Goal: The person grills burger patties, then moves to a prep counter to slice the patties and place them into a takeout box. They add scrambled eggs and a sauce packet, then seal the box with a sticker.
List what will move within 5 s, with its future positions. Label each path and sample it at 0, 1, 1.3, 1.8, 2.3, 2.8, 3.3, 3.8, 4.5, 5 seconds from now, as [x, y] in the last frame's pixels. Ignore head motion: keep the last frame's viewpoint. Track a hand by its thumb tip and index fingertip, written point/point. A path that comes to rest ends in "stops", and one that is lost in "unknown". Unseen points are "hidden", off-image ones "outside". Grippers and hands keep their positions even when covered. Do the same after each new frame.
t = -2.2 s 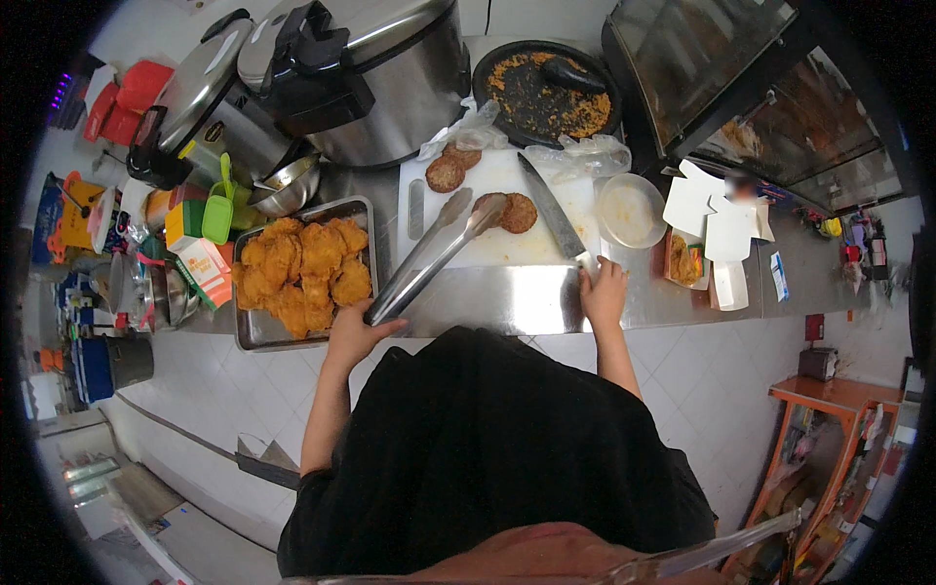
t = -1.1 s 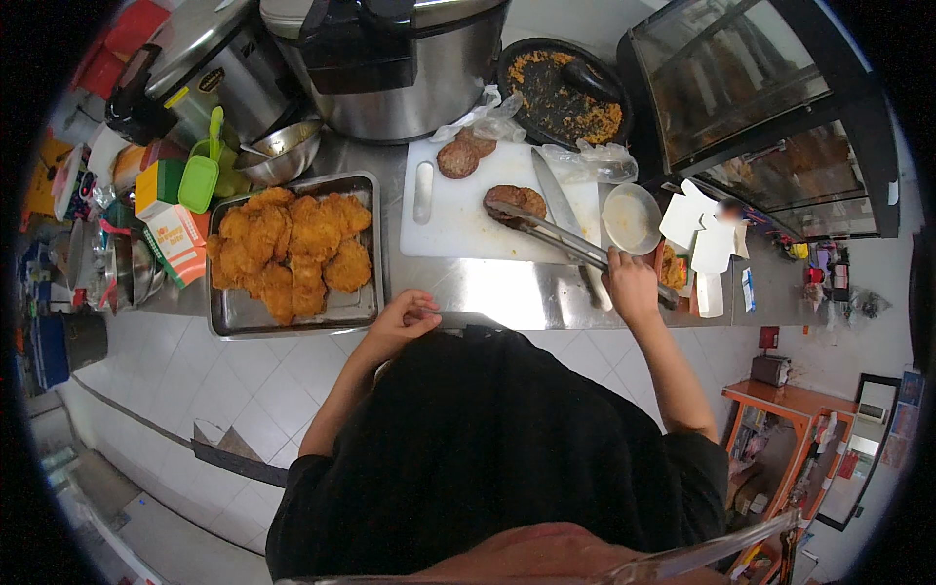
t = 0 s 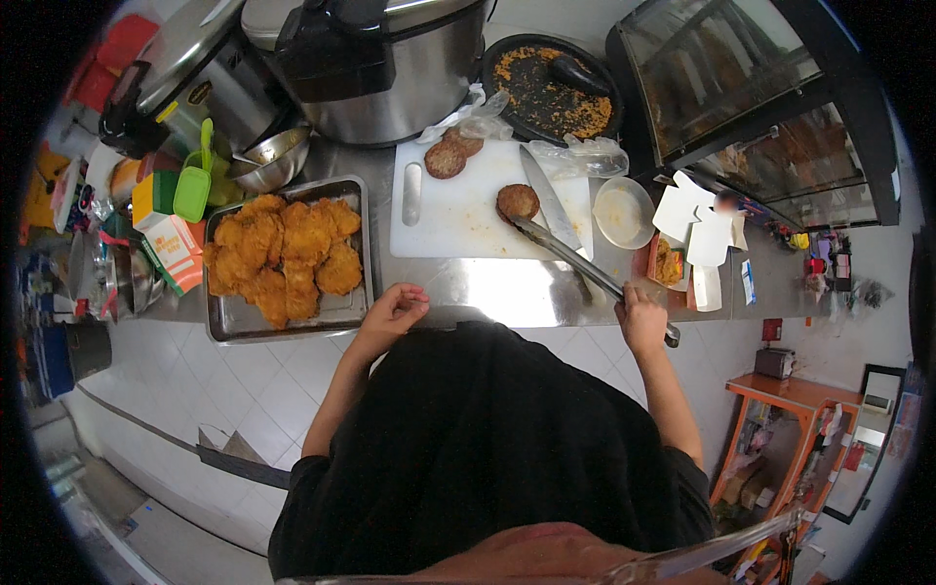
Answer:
metal tongs: [582, 266] [548, 164] [585, 92] [577, 101] stops
white-handled knife: [559, 222] [559, 222] [559, 222] [584, 220] [593, 212] [566, 214] [556, 223] [573, 202] [552, 212] [548, 213]
left hand: [423, 309]/[421, 293] [395, 300]/[396, 285] [401, 295]/[398, 282] [508, 331]/[504, 337] [505, 208]/[498, 205] [542, 160]/[540, 150] [532, 168]/[529, 155] [537, 152]/[534, 138] [525, 159]/[518, 149] [519, 151]/[512, 143]
right hand: [621, 307]/[627, 286] [538, 230]/[568, 208] [582, 128]/[616, 102] [566, 255]/[574, 242] [582, 268]/[591, 262] [566, 269]/[579, 270] [556, 274]/[569, 274] [570, 263]/[584, 261] [555, 261]/[567, 263] [551, 247]/[565, 250]

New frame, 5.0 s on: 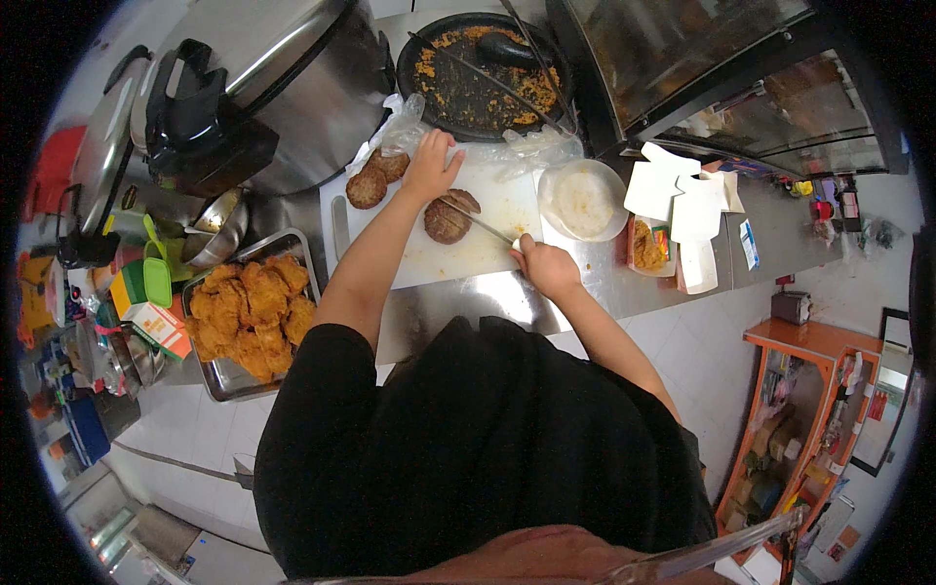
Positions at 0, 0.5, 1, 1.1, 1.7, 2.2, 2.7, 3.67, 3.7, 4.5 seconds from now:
white-handled knife: [491, 230] [487, 253] [474, 250] [476, 247] [519, 224] stops
clear plastic glove: [535, 152] [535, 152] [535, 152] [535, 152] [551, 153] [489, 215] [554, 241] [635, 239] [637, 237] [720, 264]
left hand: [461, 154]/[452, 146] [460, 171]/[449, 165] [441, 167]/[428, 158] [436, 160]/[424, 149] [424, 279]/[417, 277] [520, 251]/[514, 234] [518, 247]/[529, 233] [583, 284]/[586, 276] [585, 285]/[589, 278] [615, 336]/[618, 329]
right hand: [513, 253]/[531, 251] [519, 282]/[541, 278] [500, 268]/[517, 266] [507, 268]/[525, 263] [566, 169]/[580, 165] [550, 195]/[544, 197] [544, 256]/[546, 241] [666, 237]/[601, 194] [669, 237]/[607, 192] [703, 248]/[718, 246]

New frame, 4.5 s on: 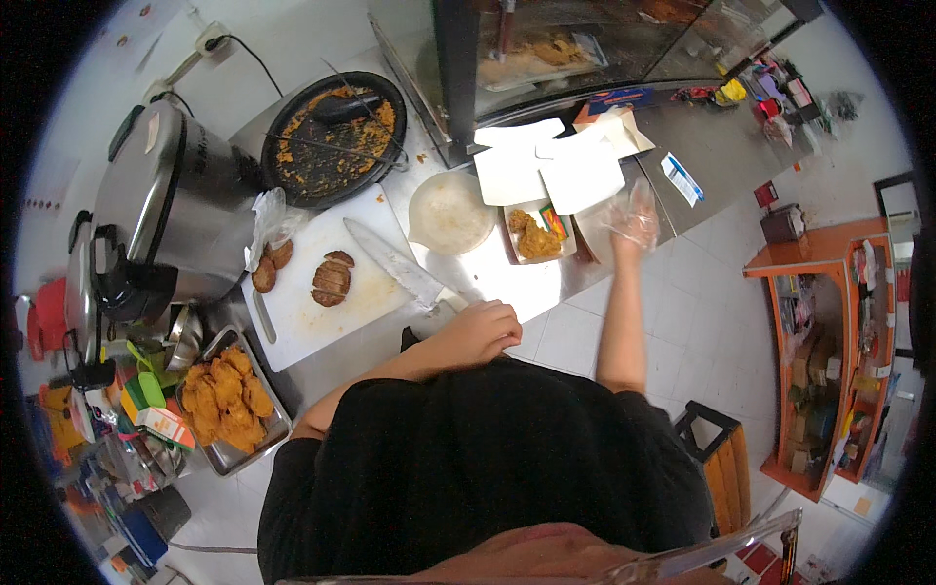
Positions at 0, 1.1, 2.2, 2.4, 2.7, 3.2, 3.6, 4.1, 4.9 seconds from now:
brown burger patty: [332, 279] [347, 275] [334, 279] [331, 280] [331, 269] [337, 272] [309, 338] [297, 352] [362, 312]
clear plastic glove: [626, 219] [369, 249] [352, 265] [342, 274] [345, 264] [346, 266] [332, 266] [357, 281] [416, 331]
white and orange takeout box: [603, 227] [317, 378] [293, 361] [304, 366] [316, 341] [323, 329] [316, 333] [303, 351] [378, 309]
left hand: [513, 342]/[513, 333] [318, 385]/[285, 368] [298, 392]/[255, 359] [288, 399]/[288, 363] [306, 358]/[299, 335] [311, 342]/[309, 322] [286, 360]/[300, 322] [268, 382]/[290, 331] [354, 332]/[366, 293]
right hand: [619, 207]/[640, 197] [361, 248]/[366, 241] [355, 283]/[335, 251] [346, 292]/[338, 257] [345, 280]/[343, 249] [335, 274]/[337, 250] [311, 268]/[325, 263] [352, 291]/[358, 263] [400, 306]/[413, 285]

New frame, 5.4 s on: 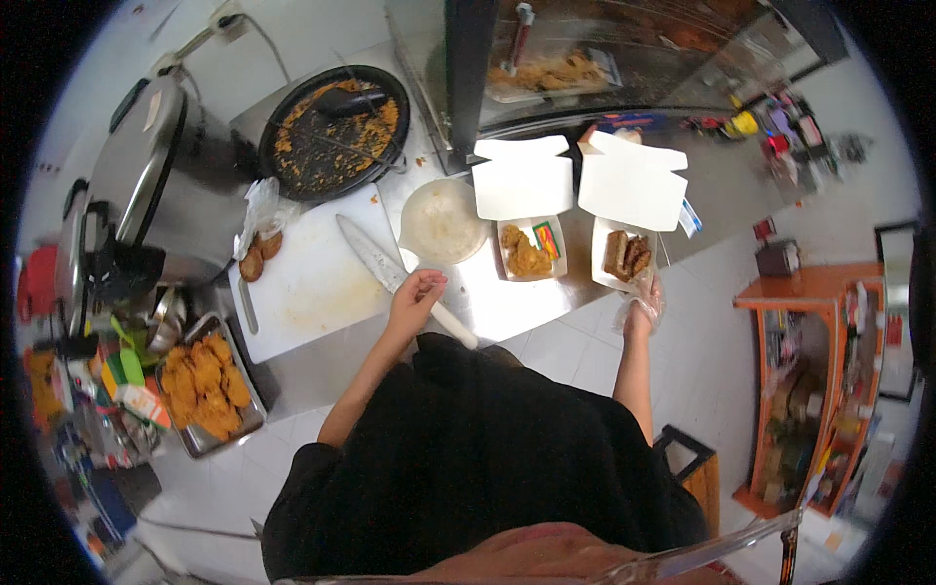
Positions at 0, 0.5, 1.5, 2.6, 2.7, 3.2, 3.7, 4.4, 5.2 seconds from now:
white-handled knife: [401, 281] [401, 281] [401, 281] [401, 281] [401, 281] [401, 281] [403, 282] [364, 302] [370, 288]
brown burger patty: [626, 256] hidden hidden [588, 242] stops
brown burger patty: [252, 265] [252, 265] [252, 265] [289, 270] [296, 276] [315, 284] stops
brown burger patty: [268, 243] [268, 243] [287, 228] hidden hidden hidden hidden hidden hidden
clear plastic glove: [642, 304] [603, 247] [307, 240] [321, 256] [328, 263] [377, 272] [460, 318] [416, 329] [424, 318]
white and orange takeout box: [623, 253] [588, 240] stops
left hand: [442, 289]/[440, 275] [372, 291]/[369, 285] [311, 387]/[306, 383] [313, 373]/[308, 370] [315, 371]/[311, 369] [317, 365]/[312, 362] [301, 316]/[297, 312] [336, 230]/[337, 224] [340, 219]/[339, 215]
right hand: [639, 277]/[649, 271] [587, 230]/[592, 217] [284, 238]/[299, 230] [303, 284]/[292, 243] [312, 288]/[296, 253] [368, 289]/[349, 267] [427, 324]/[432, 303] [387, 320]/[404, 321] [393, 305]/[410, 305]

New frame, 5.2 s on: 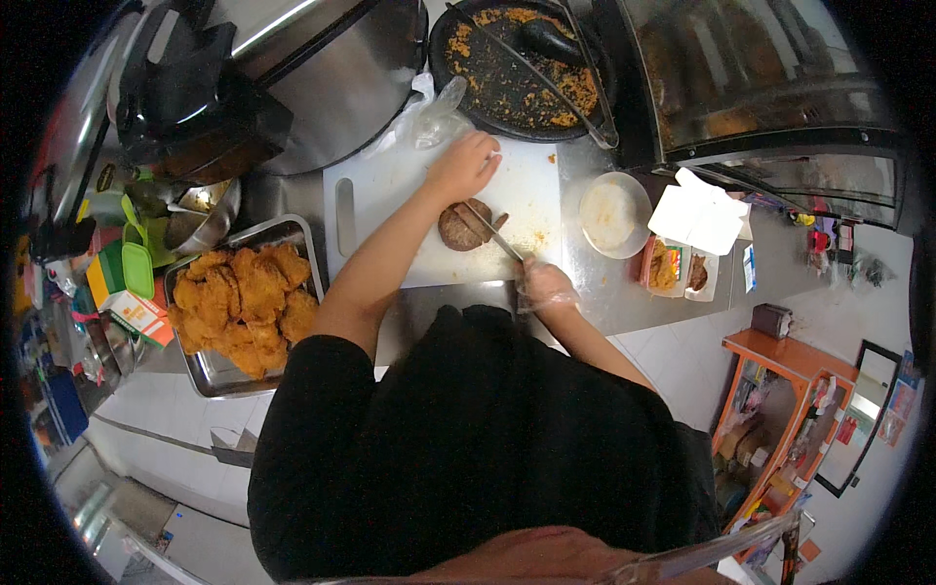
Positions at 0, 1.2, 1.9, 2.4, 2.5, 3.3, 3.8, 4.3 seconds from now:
white-handled knife: [505, 243] [547, 213] [553, 227] stops
brown burger patty: [465, 224] [465, 224] [465, 224] [457, 206] [452, 208] [591, 203] [683, 206] [733, 212]
clear plastic glove: [546, 288] [588, 258] [501, 265] [484, 209] [477, 211] [590, 217] [729, 215] [683, 208]
left hand: [496, 157]/[492, 151] [404, 255]/[402, 250] [367, 324]/[365, 321] [368, 331]/[365, 328] [369, 330]/[366, 327] [389, 310]/[384, 305] [496, 299]/[493, 298] [489, 326]/[485, 323]
right hand: [518, 266]/[530, 269] [565, 238]/[577, 236] [475, 256]/[482, 243] [449, 219]/[471, 180] [444, 227]/[468, 183] [615, 194]/[591, 171] [736, 196]/[731, 198] [673, 197]/[683, 178]

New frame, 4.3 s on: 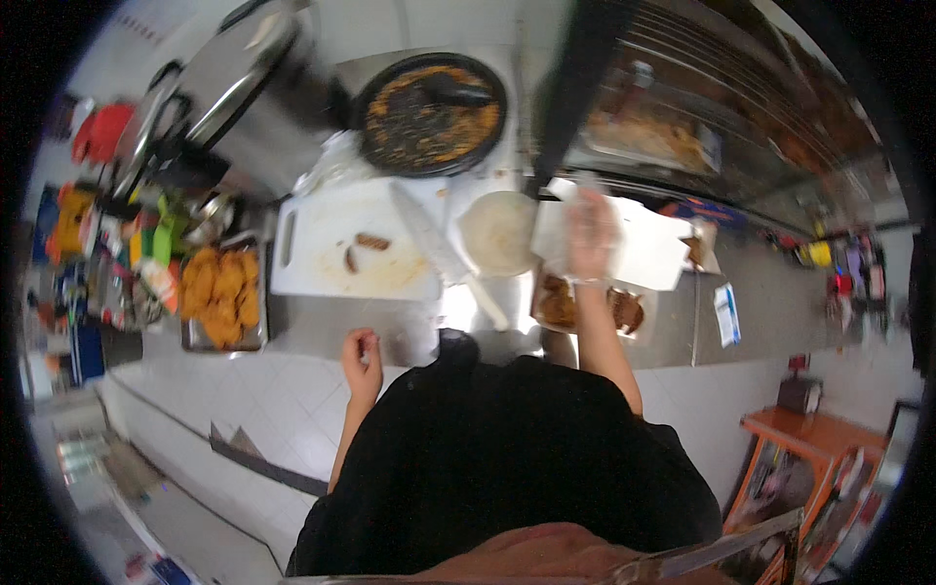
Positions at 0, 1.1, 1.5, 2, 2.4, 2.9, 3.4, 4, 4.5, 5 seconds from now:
brown burger patty: [626, 310] [626, 310] [626, 310] [626, 310] [617, 307] [608, 304] [609, 304] [593, 304] [596, 305] [686, 309]
brown burger patty: [693, 252] [693, 252] [693, 252] [693, 252] [693, 252] [693, 252] [693, 252] [693, 252] [701, 255] [768, 301]
clear plastic glove: [589, 234] [415, 261] [698, 281] [616, 316] [448, 159] [463, 121] [463, 121] hidden hidden hidden
white and orange takeout box: [627, 310] [627, 310] [627, 310] [627, 310] [627, 310] [607, 304] [610, 305] [593, 306] [597, 305] [687, 309]
takeout box with fried chicken: [559, 303] [559, 303] [559, 303] [559, 303] [559, 303] [559, 303] [572, 298] [581, 298] [585, 303] [691, 306]
blue takeout box with rice: [698, 246] [698, 246] [698, 246] [698, 246] [698, 246] [698, 246] [698, 246] [698, 246] [706, 259] [771, 304]
order slip with blue pen: [727, 314] [727, 314] [727, 314] [727, 314] [727, 314] [727, 314] [731, 315] [719, 299] [709, 283] [773, 323]
left hand: [373, 337]/[371, 335] [312, 336]/[311, 334] [392, 319]/[391, 317] [599, 290]/[594, 278] [438, 148]/[405, 144] [511, 271]/[497, 271] [537, 297]/[520, 274] [571, 308]/[559, 311] [573, 311]/[568, 311] [672, 313]/[669, 312]
right hand: [567, 220]/[581, 198] [401, 248]/[398, 245] [696, 249]/[689, 246] [602, 292]/[628, 264] [614, 327]/[621, 292] [626, 308]/[630, 305] [704, 310]/[719, 302] [708, 305]/[709, 297] [710, 288]/[710, 280] [772, 327]/[773, 324]

